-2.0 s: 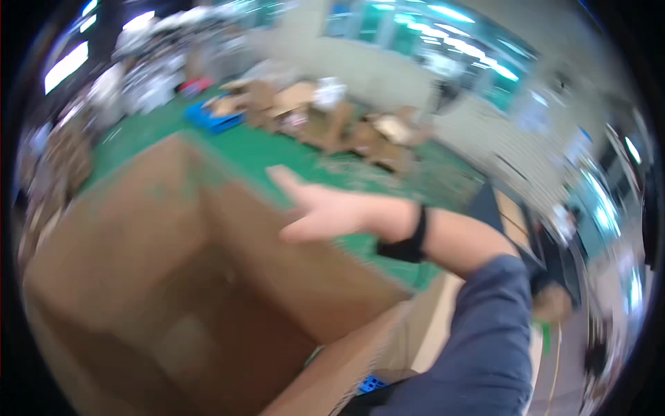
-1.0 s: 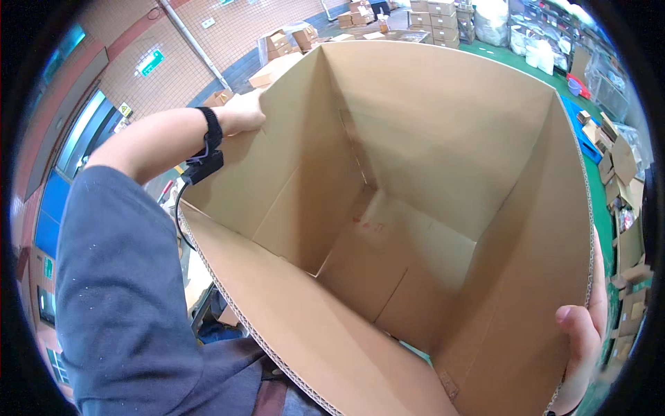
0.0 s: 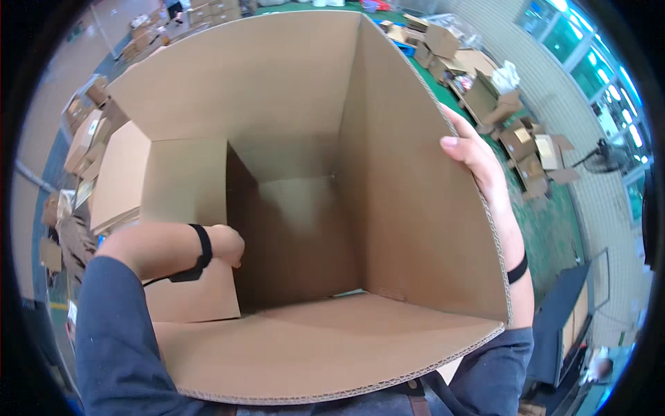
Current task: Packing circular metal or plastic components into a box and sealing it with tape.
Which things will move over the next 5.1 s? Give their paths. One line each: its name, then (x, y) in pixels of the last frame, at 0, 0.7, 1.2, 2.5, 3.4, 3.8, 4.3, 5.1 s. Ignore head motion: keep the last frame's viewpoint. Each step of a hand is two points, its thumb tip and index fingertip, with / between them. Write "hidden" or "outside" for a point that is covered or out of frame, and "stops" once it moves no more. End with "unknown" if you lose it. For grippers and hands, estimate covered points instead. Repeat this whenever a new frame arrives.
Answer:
large cardboard box: (306, 213) (280, 207) (253, 211) (254, 185) (225, 223) (142, 240) (240, 207) (243, 225)
blue tape dispenser: (107, 250) (107, 250) (107, 250) (107, 250) (107, 250) (124, 238) (117, 127) (253, 194)
left hand: (239, 268)/(231, 258) (414, 324)/(411, 327) (282, 367)/(262, 348) (258, 253)/(237, 215) (170, 235)/(171, 209) (96, 278)/(94, 270) (176, 239)/(168, 210) (203, 191)/(217, 200)
right hand: (451, 142)/(428, 111) (373, 173)/(375, 117) (279, 260)/(263, 204) (270, 27)/outside (98, 236)/(100, 231) (121, 256)/(125, 243) (90, 104)/(110, 100) (255, 167)/(268, 187)

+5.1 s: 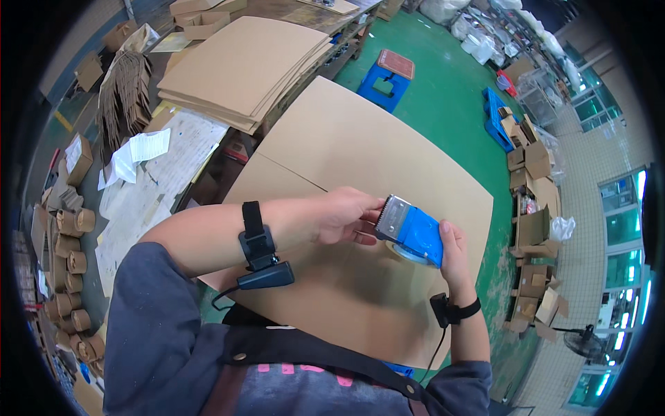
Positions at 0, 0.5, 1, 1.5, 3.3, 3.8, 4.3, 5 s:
large cardboard box: (348, 224) (348, 224) (348, 224) (346, 222) (370, 208) (423, 209) stops
blue tape dispenser: (414, 232) (366, 204) (299, 167) (431, 240) (484, 335) (174, 232) (163, 116) (105, 160)
strip of white labels: (133, 156) (133, 156) (133, 156) (133, 156) (133, 156) (134, 155) (131, 167) (97, 195)
left hand: (385, 198)/(388, 215) (300, 154)/(302, 162) (252, 158)/(253, 147) (296, 152)/(305, 127) (257, 211)/(260, 197) (153, 156)/(147, 146) (167, 158)/(165, 140) (134, 242)/(128, 233)
right hand: (442, 221)/(435, 241) (390, 183)/(392, 207) (313, 140)/(342, 168) (448, 238)/(440, 248) (486, 336)/(480, 341) (241, 305)/(256, 262) (170, 141)/(173, 134) (123, 234)/(120, 222)

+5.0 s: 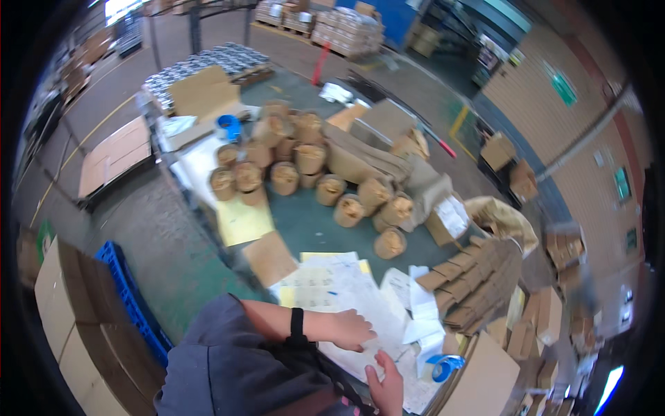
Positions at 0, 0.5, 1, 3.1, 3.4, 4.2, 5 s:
left hand: (354, 348)/(364, 334) (190, 337)/(188, 320) (102, 301)/(96, 292) (104, 338)/(106, 329) (101, 291)/(105, 290) (94, 233)/(99, 231) (95, 239)/(96, 242)
right hand: (370, 368)/(381, 354) (224, 361)/(225, 340) (102, 294)/(97, 280) (209, 222)/(213, 226) (200, 183)/(203, 186) (195, 178)/(198, 181) (182, 192)/(185, 195)

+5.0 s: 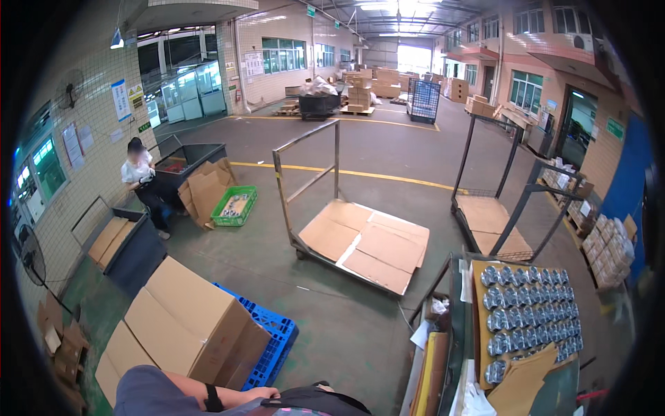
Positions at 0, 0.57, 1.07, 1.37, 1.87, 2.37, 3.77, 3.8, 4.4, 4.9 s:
left hand: (277, 403)/(276, 400) (279, 405)/(287, 398) (259, 376)/(264, 371) (262, 358)/(265, 356) (356, 364)/(356, 361) outside unknown
right hand: (404, 411)/(402, 412) (417, 404)/(417, 404) (375, 393)/(375, 393) (373, 389)/(377, 387) outside outside outside outside outside unknown

